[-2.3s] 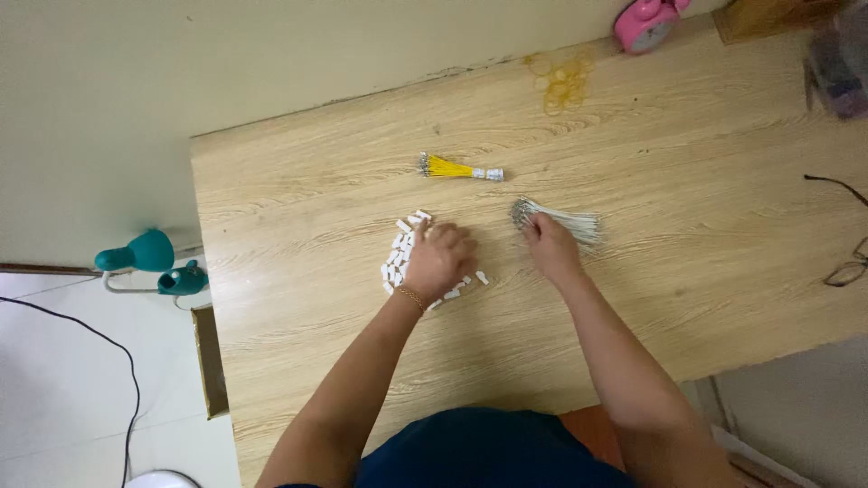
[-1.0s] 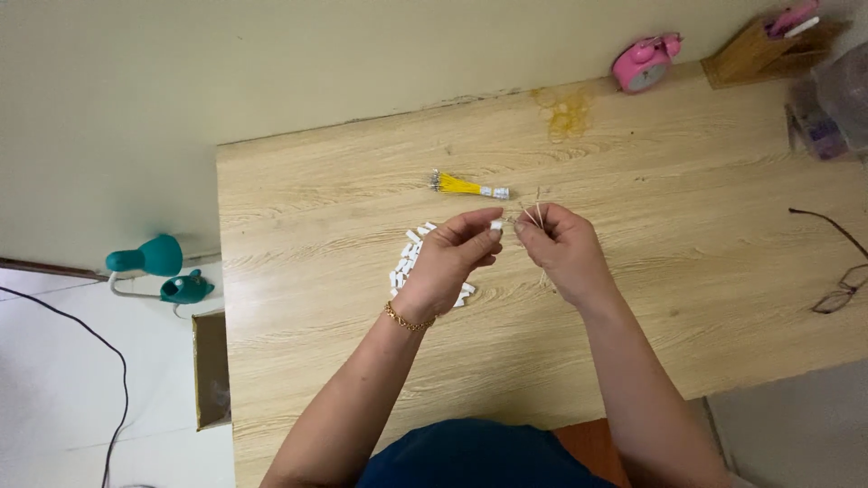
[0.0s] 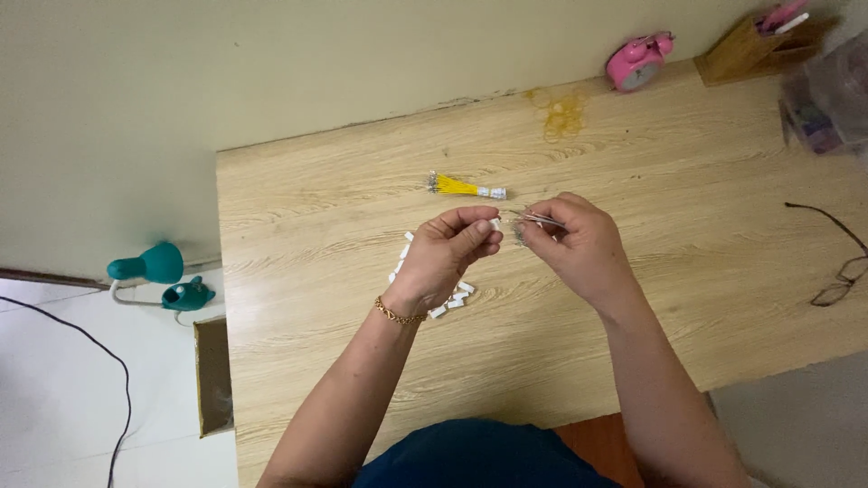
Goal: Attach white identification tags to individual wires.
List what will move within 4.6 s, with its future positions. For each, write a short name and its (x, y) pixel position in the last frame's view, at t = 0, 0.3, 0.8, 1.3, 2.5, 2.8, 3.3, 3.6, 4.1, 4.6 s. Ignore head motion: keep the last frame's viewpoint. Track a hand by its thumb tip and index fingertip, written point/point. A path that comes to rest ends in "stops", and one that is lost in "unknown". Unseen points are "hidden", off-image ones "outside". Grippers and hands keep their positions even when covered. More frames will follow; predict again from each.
small white tag: (495, 224) (496, 224) (496, 225) (497, 227) (475, 247) stops
small white tag: hidden hidden hidden hidden hidden (458, 242) (471, 235) (476, 240) (475, 240) (468, 250)
few white wires: (534, 218) (536, 221) (534, 224) (523, 223) (501, 230) (509, 233) (509, 241) (502, 244) (499, 243) (493, 255)
left hand: (482, 223)/(494, 215) (481, 222)/(490, 216) (479, 218)/(490, 217) (483, 217)/(494, 217) (442, 251)/(437, 247) (450, 228)/(457, 223) (454, 222)/(465, 233) (461, 224)/(471, 235) (460, 226)/(467, 236) (454, 257)/(444, 248)
right hand: (521, 229)/(526, 223) (521, 233)/(528, 224) (519, 236)/(528, 225) (508, 230)/(514, 231) (497, 235)/(502, 235) (492, 242)/(490, 239) (498, 243)/(500, 239) (488, 248)/(495, 242) (485, 243)/(492, 243) (481, 254)/(483, 252)

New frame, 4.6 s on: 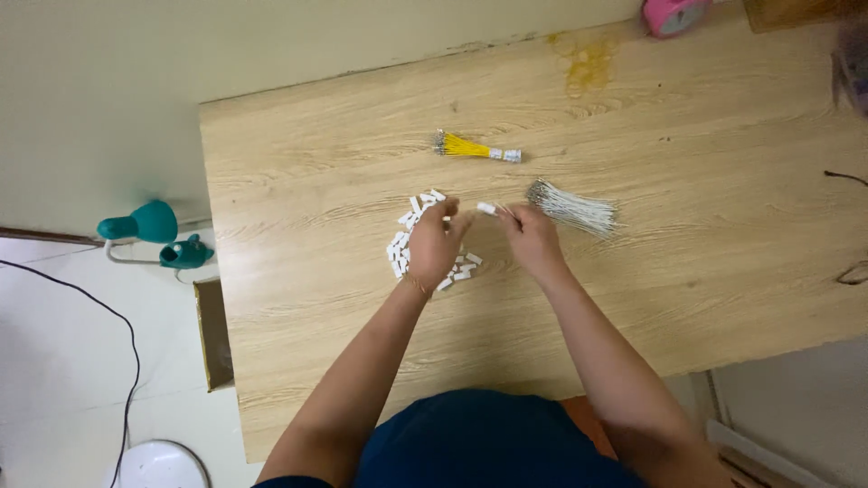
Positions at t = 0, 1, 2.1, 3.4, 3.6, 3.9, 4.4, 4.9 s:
small white tag: hidden hidden (497, 195) (491, 195) (486, 198) (483, 206) (488, 226) (492, 222)
few white wires: (513, 216) (557, 213) (535, 208) (530, 209) (526, 209) (517, 215) (509, 226) (519, 214)
left hand: (471, 217)/(460, 206) (482, 249)/(476, 244) (486, 199)/(501, 184) (492, 203)/(489, 187) (488, 205)/(486, 190) (488, 210)/(485, 198) (466, 261)/(457, 249) (466, 222)/(463, 215)
right hand: (500, 214)/(502, 212) (547, 216)/(546, 212) (521, 210)/(527, 208) (511, 212)/(519, 207) (514, 213)/(522, 210) (507, 217)/(514, 215) (499, 228)/(504, 224) (507, 217)/(508, 207)

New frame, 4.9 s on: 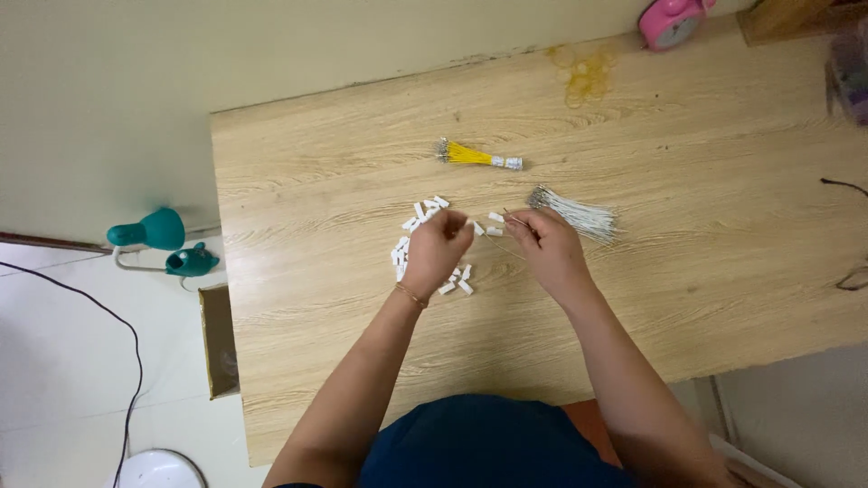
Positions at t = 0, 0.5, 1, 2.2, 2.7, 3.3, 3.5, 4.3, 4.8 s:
bundle of white wires: (575, 214) (575, 214) (575, 214) (575, 214) (575, 214) (575, 214) (570, 187) (627, 210) (666, 245)
left hand: (468, 230)/(465, 223) (478, 206)/(484, 194) (483, 199)/(493, 187) (488, 210)/(492, 199) (492, 215)/(493, 206) (473, 275)/(476, 264) (459, 268)/(463, 263) (454, 262)/(450, 258) (459, 266)/(448, 260)
right hand: (509, 225)/(509, 216) (520, 222)/(519, 210) (525, 223)/(530, 216) (515, 228)/(521, 222) (512, 231)/(519, 230) (500, 236)/(509, 229) (543, 208)/(547, 205) (618, 230)/(626, 216) (612, 237)/(620, 237)

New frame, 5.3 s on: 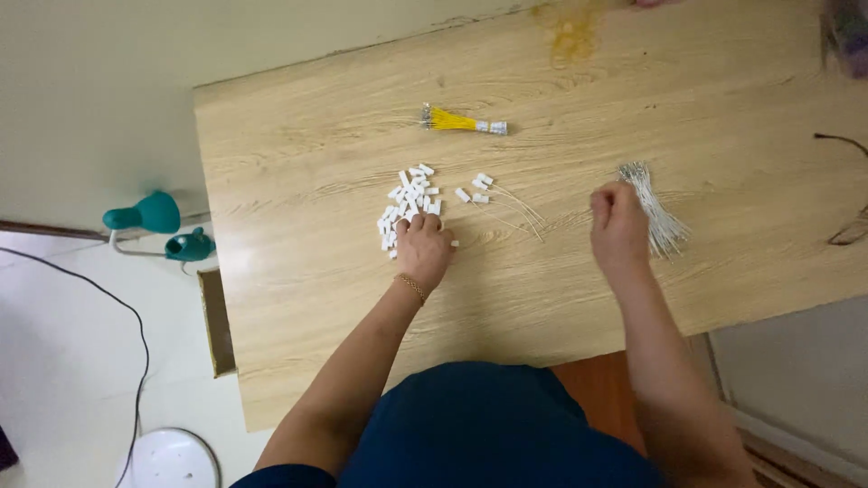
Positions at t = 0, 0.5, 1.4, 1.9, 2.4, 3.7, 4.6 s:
small white tag: (484, 179) (484, 179) (484, 179) (484, 179) (484, 179) (525, 183) (552, 176)
small white tag: (462, 195) (462, 195) (462, 195) (462, 195) (462, 195) (494, 200) (518, 191)
small white tag: (480, 198) (480, 198) (480, 198) (480, 198) (480, 198) (512, 198) (541, 193)
small white tag: (480, 184) (480, 184) (480, 184) (480, 184) (480, 184) (519, 188) (545, 178)
small white tag: hidden (463, 205) (493, 216) (491, 214) (479, 208) (503, 185) (530, 180)
single white wire: hidden (511, 209) (519, 219) (511, 220) (499, 219) hidden (553, 209)
left hand: (452, 249)/(447, 241) (460, 203)/(470, 184) (471, 199)/(500, 203) (467, 197)/(496, 202) (460, 201)/(480, 206) (439, 213)/(436, 210) (467, 222)/(463, 211)
right hand: (598, 194)/(601, 196) (510, 214)/(511, 208) (513, 223)/(520, 216) (507, 224)/(513, 214) (498, 224)/(506, 221) (507, 217)/(513, 212) (646, 213)/(652, 212)

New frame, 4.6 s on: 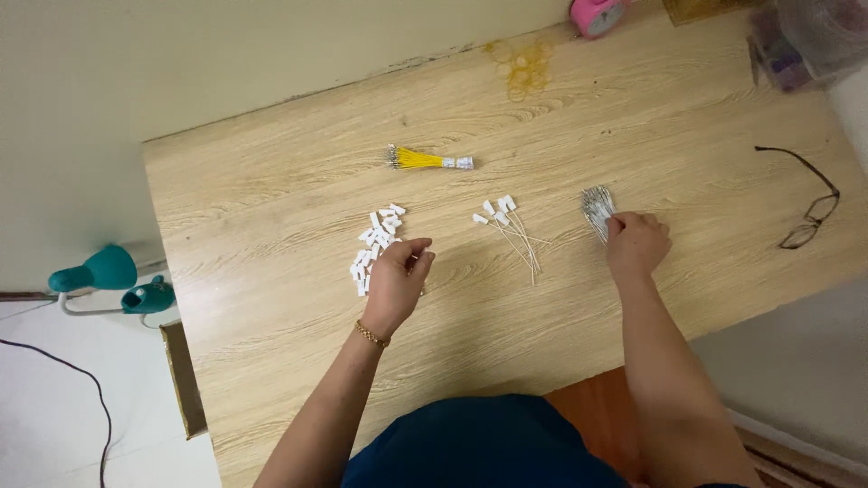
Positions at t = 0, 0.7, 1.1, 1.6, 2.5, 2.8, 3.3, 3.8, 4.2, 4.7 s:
small white tag: hidden (432, 255) (445, 250) (453, 229) (450, 226) (448, 227) (460, 237) (451, 237) (459, 241) (461, 242)
few white wires: hidden (634, 195) (635, 176) (487, 222) (491, 232) (495, 233) (497, 233) (495, 239) (493, 241) (486, 240)
left hand: (432, 254)/(428, 243) (435, 260)/(435, 255) (449, 256)/(449, 247) (449, 233)/(458, 221) (431, 225)/(437, 212) (438, 229)/(443, 214) (443, 239)/(456, 229) (430, 232)/(452, 227) (440, 233)/(460, 229) (446, 235)/(458, 234)
right hand: (609, 222)/(616, 220) (618, 195)/(622, 194) (621, 177)/(622, 177) (474, 234)/(474, 231) (475, 242)/(477, 240) (477, 241)/(478, 235) (483, 243)/(487, 235) (479, 252)/(486, 241) (477, 253)/(483, 242) (473, 251)/(476, 244)

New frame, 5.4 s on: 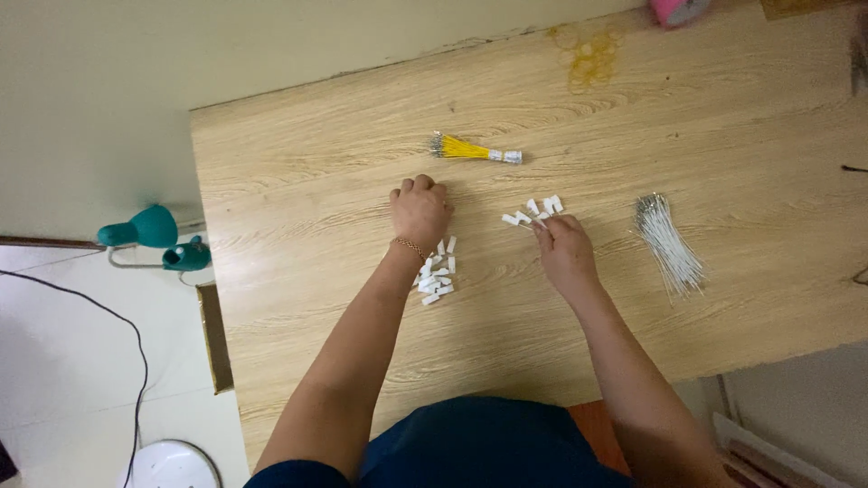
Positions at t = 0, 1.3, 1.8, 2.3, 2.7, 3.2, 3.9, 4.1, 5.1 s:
small white tag: hidden hidden hidden hidden hidden hidden hidden (491, 213) (510, 227)
few white wires: (541, 224) (557, 226) (549, 240) (540, 242) (532, 244) (542, 225) (543, 222) (543, 224) (532, 241)
left hand: (448, 208)/(441, 194) (488, 215)/(506, 207) (482, 208)/(500, 212) (485, 212)/(494, 224) (490, 221)/(499, 233) (433, 206)/(429, 201) (482, 224)/(474, 215) (489, 216)/(495, 199) (494, 218)/(500, 217)
right hand: (538, 228)/(539, 225) (533, 232)/(535, 226) (527, 242)/(532, 229) (521, 247)/(525, 233) (518, 249)/(525, 236) (537, 230)/(540, 225) (526, 230)/(523, 225) (522, 232)/(522, 226) (520, 246)/(526, 238)

